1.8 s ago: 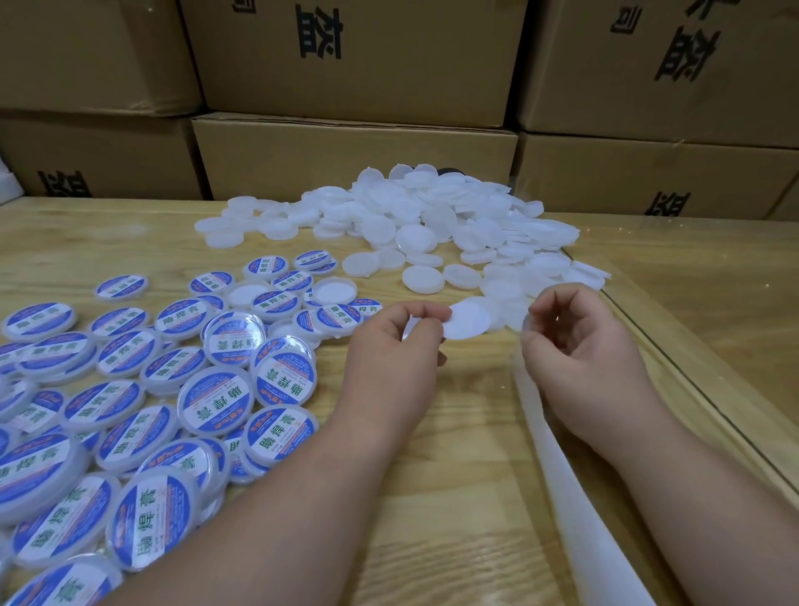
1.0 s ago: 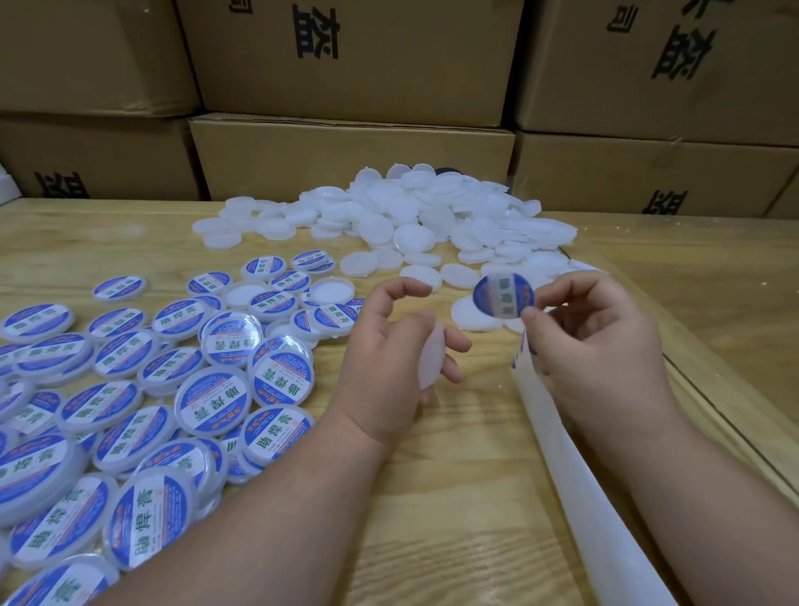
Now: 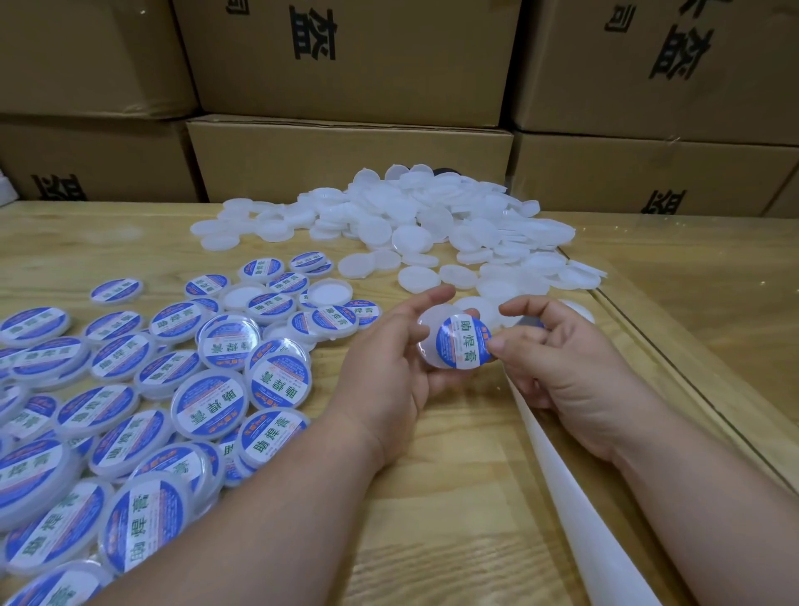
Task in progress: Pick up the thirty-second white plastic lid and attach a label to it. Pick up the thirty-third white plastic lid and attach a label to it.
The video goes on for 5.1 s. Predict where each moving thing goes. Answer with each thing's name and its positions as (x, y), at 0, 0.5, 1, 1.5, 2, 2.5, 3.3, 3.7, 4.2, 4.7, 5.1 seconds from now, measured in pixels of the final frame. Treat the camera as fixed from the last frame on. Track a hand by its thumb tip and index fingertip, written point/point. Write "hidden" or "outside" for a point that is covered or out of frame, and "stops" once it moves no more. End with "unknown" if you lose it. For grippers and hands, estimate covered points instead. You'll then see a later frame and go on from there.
white plastic lid: (442, 335) (450, 341) (455, 343) (444, 327) (428, 322) (404, 297) (371, 360) stops
white plastic lid: hidden hidden hidden hidden (475, 312) (475, 312) (475, 312) (475, 312) (471, 320) (467, 327) (464, 333)
white plastic lid: hidden hidden hidden hidden hidden hidden hidden hidden hidden (495, 296) (482, 306)
white plastic lid: hidden hidden hidden hidden hidden (512, 313) (512, 313) (512, 313) (514, 312) (524, 330) (510, 339)
round blue label: (463, 341) (455, 343) (460, 344) (450, 329) (430, 323) (408, 300) hidden hidden hidden hidden hidden
label roll with white backing strip: (564, 487) (564, 496) (564, 496) (559, 494) (559, 494) (559, 483) (557, 480) (560, 485) (573, 485) (582, 491) (582, 500)
left hand: (424, 335)/(458, 294) (437, 322)/(463, 296) (446, 310)/(468, 298) (462, 342)/(458, 292) (470, 318)/(458, 305) (442, 300)/(450, 307) (421, 294)/(426, 280) (504, 387)/(503, 316) (521, 334)/(505, 268) (530, 336)/(527, 308) (508, 366)/(491, 300)
right hand: (487, 343)/(497, 310) (478, 343)/(492, 310) (477, 344)/(491, 315) (503, 323)/(495, 320) (531, 315)/(515, 316) (529, 317)/(518, 317) (539, 318)/(523, 316) (538, 312)/(543, 355) (533, 317)/(541, 350) (553, 319)/(557, 347) (555, 320)/(564, 351)

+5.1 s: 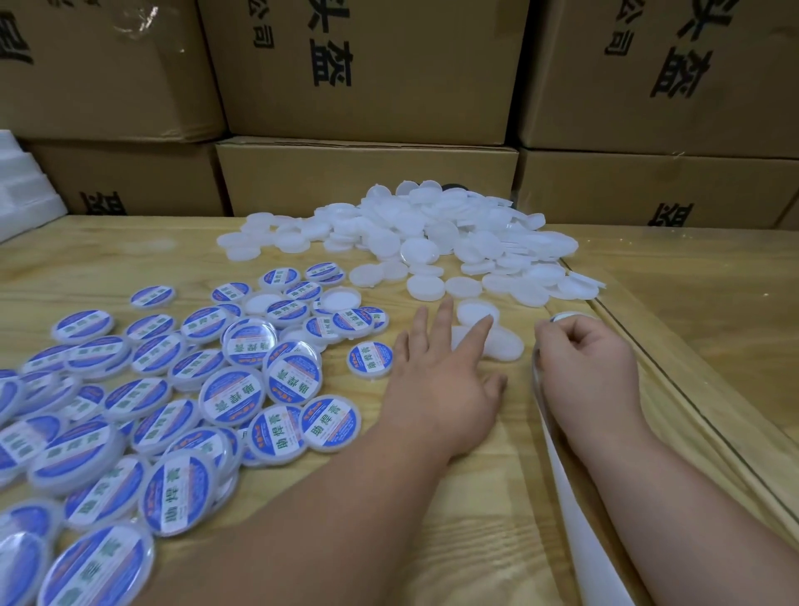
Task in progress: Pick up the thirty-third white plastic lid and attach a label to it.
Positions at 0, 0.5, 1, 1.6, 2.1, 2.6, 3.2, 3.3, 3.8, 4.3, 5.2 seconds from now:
white plastic lid: (459, 337) (447, 346) (450, 347) (450, 348) (454, 347) (458, 352) (407, 321) (405, 323) (436, 351) (429, 340) (417, 332)
round blue label: hidden hidden hidden hidden hidden hidden (462, 381) (461, 379) (472, 344) (472, 336) (484, 336)
label roll with white backing strip: (564, 494) (566, 495) (567, 495) (567, 498) (570, 499) (556, 494) (517, 488) (516, 484) (525, 471) (511, 459) (524, 458)
left hand: (501, 369)/(487, 308) (472, 395)/(477, 333) (474, 424)/(484, 343) (509, 467)/(509, 394) (468, 398)/(460, 333) (474, 362)/(457, 308) (421, 315)/(432, 301) (415, 315)/(432, 298) (484, 350)/(471, 327) (469, 334)/(469, 329) (455, 325)/(456, 322)
right hand: (544, 326)/(551, 355) (545, 330)/(553, 356) (545, 332)/(559, 361) (547, 333)/(558, 359) (547, 334)/(560, 361) (523, 355)/(535, 372) (463, 372)/(478, 386) (462, 365)/(474, 384) (478, 343)/(466, 359) (461, 348)/(463, 363) (490, 363)/(487, 344)

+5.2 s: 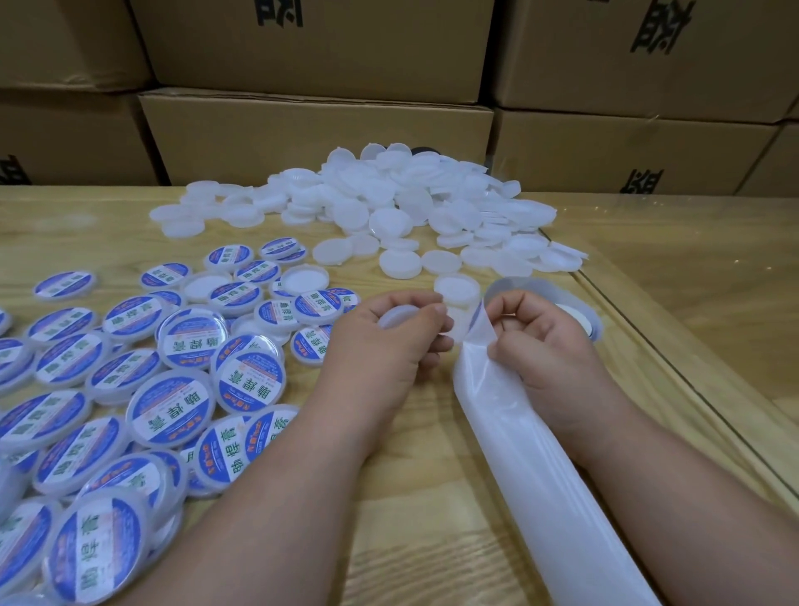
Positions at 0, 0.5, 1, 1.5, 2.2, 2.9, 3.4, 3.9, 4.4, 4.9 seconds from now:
white plastic lid: (399, 319) (411, 320) (365, 314) (387, 314) (396, 321) (406, 325) (419, 321) (429, 322) stops
round blue label: (476, 320) (466, 323) (414, 288) (452, 303) (452, 308) (475, 293) (439, 321) (434, 328) stops
label roll with white backing strip: (527, 456) (529, 456) (522, 453) (534, 472) (543, 472) (546, 463) (532, 466) stops
left hand: (443, 308)/(443, 304) (461, 315)/(456, 293) (388, 298)/(399, 278) (423, 312)/(446, 299) (423, 309)/(449, 301) (378, 300)/(408, 276) (403, 302)/(431, 283) (421, 316)/(452, 288) (423, 312)/(455, 290) (411, 330)/(443, 291)
right hand: (483, 350)/(480, 329) (488, 344)/(476, 323) (484, 338)/(480, 326) (477, 318)/(486, 278) (479, 316)/(505, 252) (497, 310)/(516, 261) (461, 325)/(479, 284) (457, 330)/(472, 290) (457, 328)/(471, 291) (459, 324)/(472, 288)

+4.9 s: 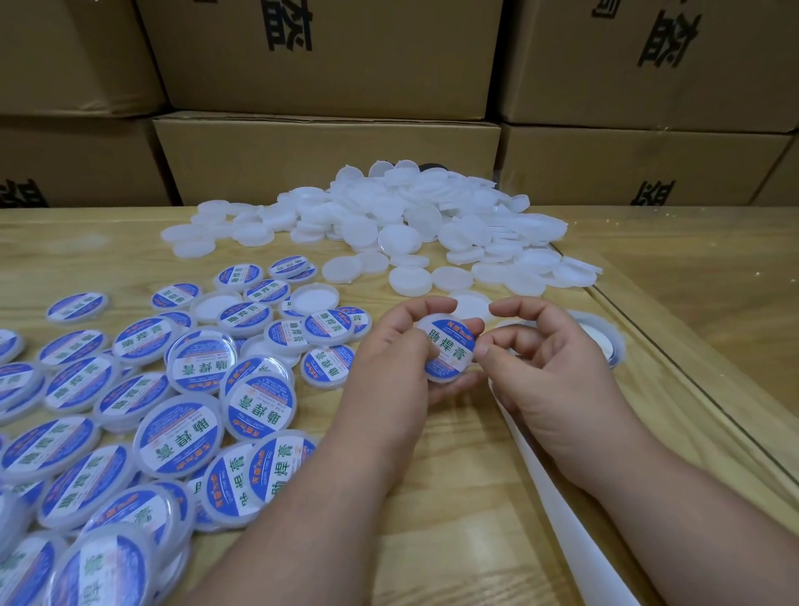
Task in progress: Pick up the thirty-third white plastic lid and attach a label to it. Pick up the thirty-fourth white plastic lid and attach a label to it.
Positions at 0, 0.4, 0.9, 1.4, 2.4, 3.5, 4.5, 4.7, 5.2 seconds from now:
white plastic lid: (443, 347) (416, 336) (380, 315) (376, 322) (367, 339) stops
white plastic lid: (466, 348) (466, 348) (466, 348) (466, 348) (492, 377) (455, 354) (378, 327) (382, 326) (394, 329)
round blue label: (446, 349) (416, 338) (383, 317) hidden hidden hidden hidden hidden hidden
round blue label: hidden hidden hidden hidden hidden (495, 347) (436, 330) (444, 331) (456, 340)
label roll with white backing strip: (552, 497) (541, 494) (547, 490) (541, 484) (561, 477) (542, 474) (526, 466) (530, 469) (531, 483)
left hand: (424, 352)/(457, 312) (446, 307)/(429, 292) (400, 310)/(371, 277) (355, 288)/(282, 265) (499, 377)/(499, 369) (495, 354)/(497, 341) (409, 335)/(417, 300) (414, 333)/(420, 299) (421, 342)/(442, 320)
right hand: (473, 345)/(487, 308) (514, 342)/(502, 314) (511, 346)/(500, 325) (505, 342)/(494, 329) (555, 314)/(570, 363) (494, 352)/(493, 306) (511, 355)/(497, 315) (510, 342)/(505, 313) (489, 352)/(473, 334)

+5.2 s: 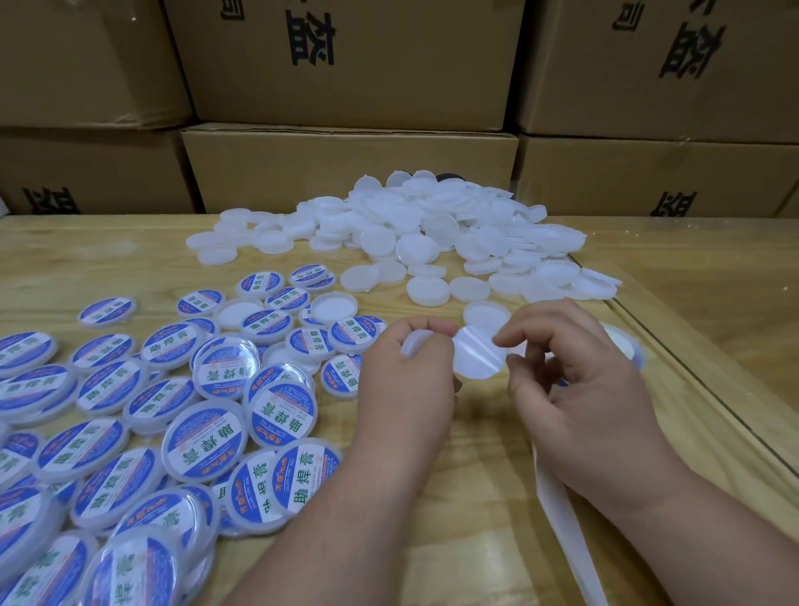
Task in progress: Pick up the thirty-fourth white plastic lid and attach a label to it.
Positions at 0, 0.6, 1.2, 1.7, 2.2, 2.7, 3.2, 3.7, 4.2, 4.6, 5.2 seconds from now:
white plastic lid: (417, 341) (419, 341) (422, 343) (430, 359) (448, 342) (458, 350) (470, 352) (471, 353) (473, 352) (474, 351) (440, 338)
round blue label: (477, 352) (476, 359) (475, 369) (493, 336) (496, 332) (474, 351) (475, 355) (476, 355) (476, 353) (477, 354) (441, 339)
left hand: (442, 353)/(463, 332) (447, 353)/(467, 334) (450, 351)/(467, 330) (408, 325)/(438, 320) (424, 311)/(450, 301) (445, 337)/(465, 311) (472, 329)/(477, 312) (476, 328)/(479, 313) (464, 325)/(476, 311) (467, 328)/(479, 314) (461, 354)/(447, 299)
right hand: (510, 365)/(495, 348) (497, 366)/(506, 334) (494, 370)/(497, 326) (502, 355)/(518, 313) (519, 342)/(529, 297) (497, 353)/(507, 311) (495, 354)/(508, 315) (495, 353)/(507, 316) (495, 351)/(508, 316) (495, 354)/(507, 317) (527, 352)/(518, 322)

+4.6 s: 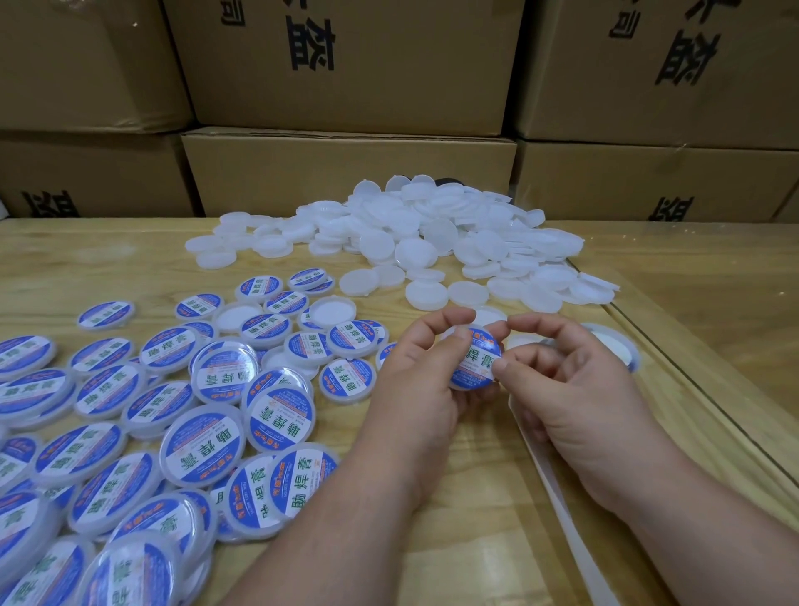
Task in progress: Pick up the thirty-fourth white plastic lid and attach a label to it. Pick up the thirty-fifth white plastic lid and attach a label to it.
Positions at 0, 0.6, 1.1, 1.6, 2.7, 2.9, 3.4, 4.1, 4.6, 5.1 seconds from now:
white plastic lid: (471, 357) (438, 343) (427, 336) hidden (376, 427) stops
white plastic lid: (468, 294) (468, 294) (468, 294) (468, 294) (468, 294) (470, 296) (462, 363) (478, 381) (461, 367) (449, 363)
white plastic lid: (489, 317) (489, 317) (489, 317) (489, 317) hidden hidden (532, 404) (512, 421) (496, 433) (496, 433)
round blue label: (474, 359) (439, 343) (427, 335) hidden hidden hidden hidden hidden hidden hidden
label roll with white backing strip: (557, 497) (553, 500) (557, 498) (554, 495) (566, 514) (572, 512) (575, 511) (576, 515) (578, 520) (576, 513)
left hand: (464, 333)/(477, 319) (459, 359)/(445, 304) (427, 305)/(435, 311) (357, 310)/(288, 293) (526, 376)/(537, 310) (540, 366)/(549, 303) (542, 410)/(523, 370) (497, 374)/(505, 339) (522, 366)/(500, 347) (477, 362)/(478, 348)
right hand: (493, 359)/(504, 322) (525, 357)/(515, 327) (546, 366)/(522, 335) (541, 367)/(519, 345) (544, 349)/(564, 392) (552, 355)/(580, 399) (550, 343)/(573, 395) (513, 376)/(560, 390) (506, 383)/(504, 348) (521, 392)/(499, 348)

